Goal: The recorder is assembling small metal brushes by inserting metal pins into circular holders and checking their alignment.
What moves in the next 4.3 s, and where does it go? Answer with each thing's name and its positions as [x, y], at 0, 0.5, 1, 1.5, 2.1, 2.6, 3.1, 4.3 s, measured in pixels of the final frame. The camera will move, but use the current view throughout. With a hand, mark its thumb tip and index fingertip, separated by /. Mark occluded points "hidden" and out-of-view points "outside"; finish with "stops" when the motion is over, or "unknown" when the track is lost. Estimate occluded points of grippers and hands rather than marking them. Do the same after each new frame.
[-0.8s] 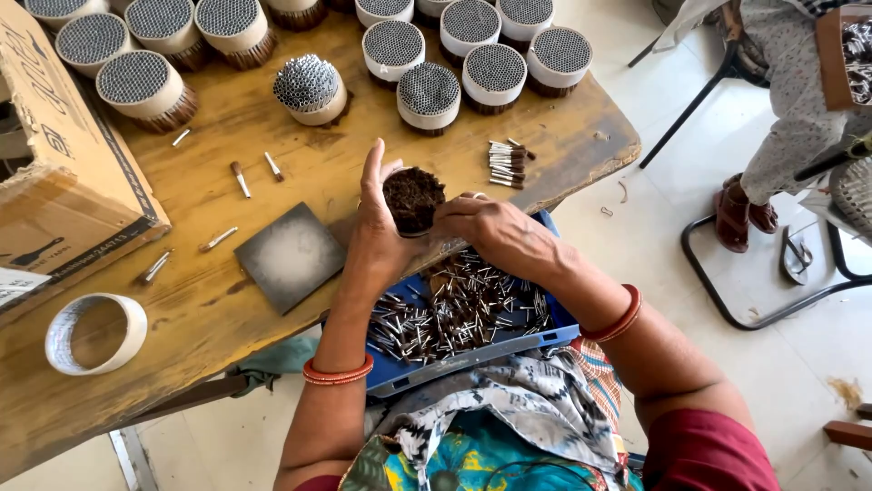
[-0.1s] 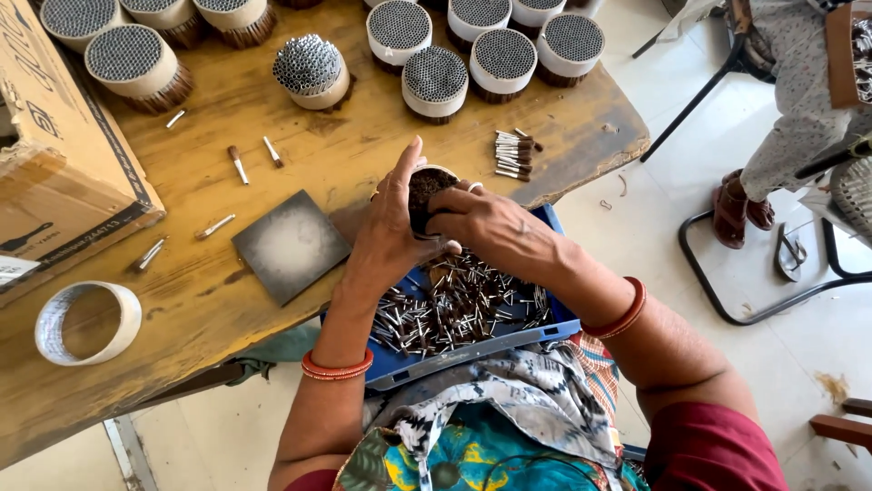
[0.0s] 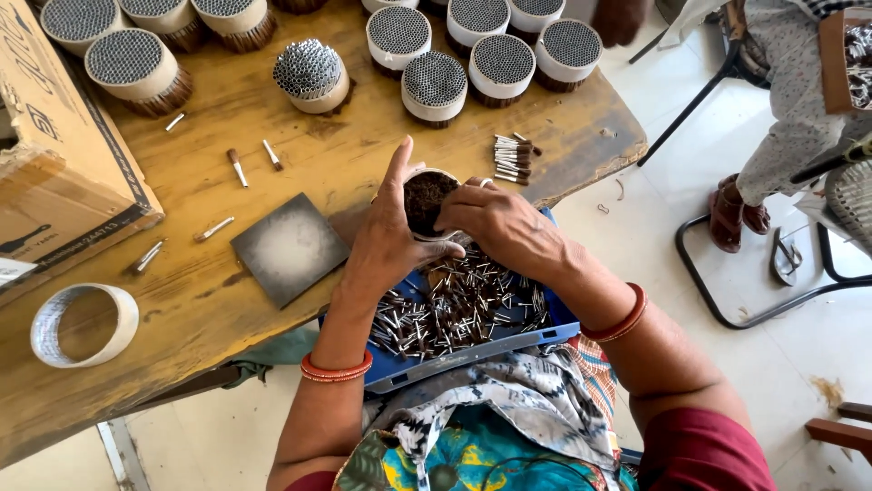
round white holder packed with brown bristles: [429, 203] [425, 208] [422, 198] [422, 201] [416, 191] [417, 201] [403, 182] [416, 181]
small bunch of metal brush pins: [512, 169] [512, 169] [512, 169] [512, 169] [512, 169] [512, 169] [507, 169] [436, 214]
left hand: [462, 259]/[400, 140] [461, 255]/[381, 144] [454, 230]/[366, 140] [456, 229]/[375, 143] [447, 227]/[358, 141] [456, 232]/[368, 143] [430, 199]/[341, 137] [427, 217]/[422, 210]
right hand: [459, 233]/[437, 224] [448, 216]/[428, 177] [425, 241]/[427, 148] [471, 190]/[447, 119] [443, 190]/[462, 96] [408, 264]/[403, 160] [517, 185]/[509, 164] [438, 225]/[435, 205]

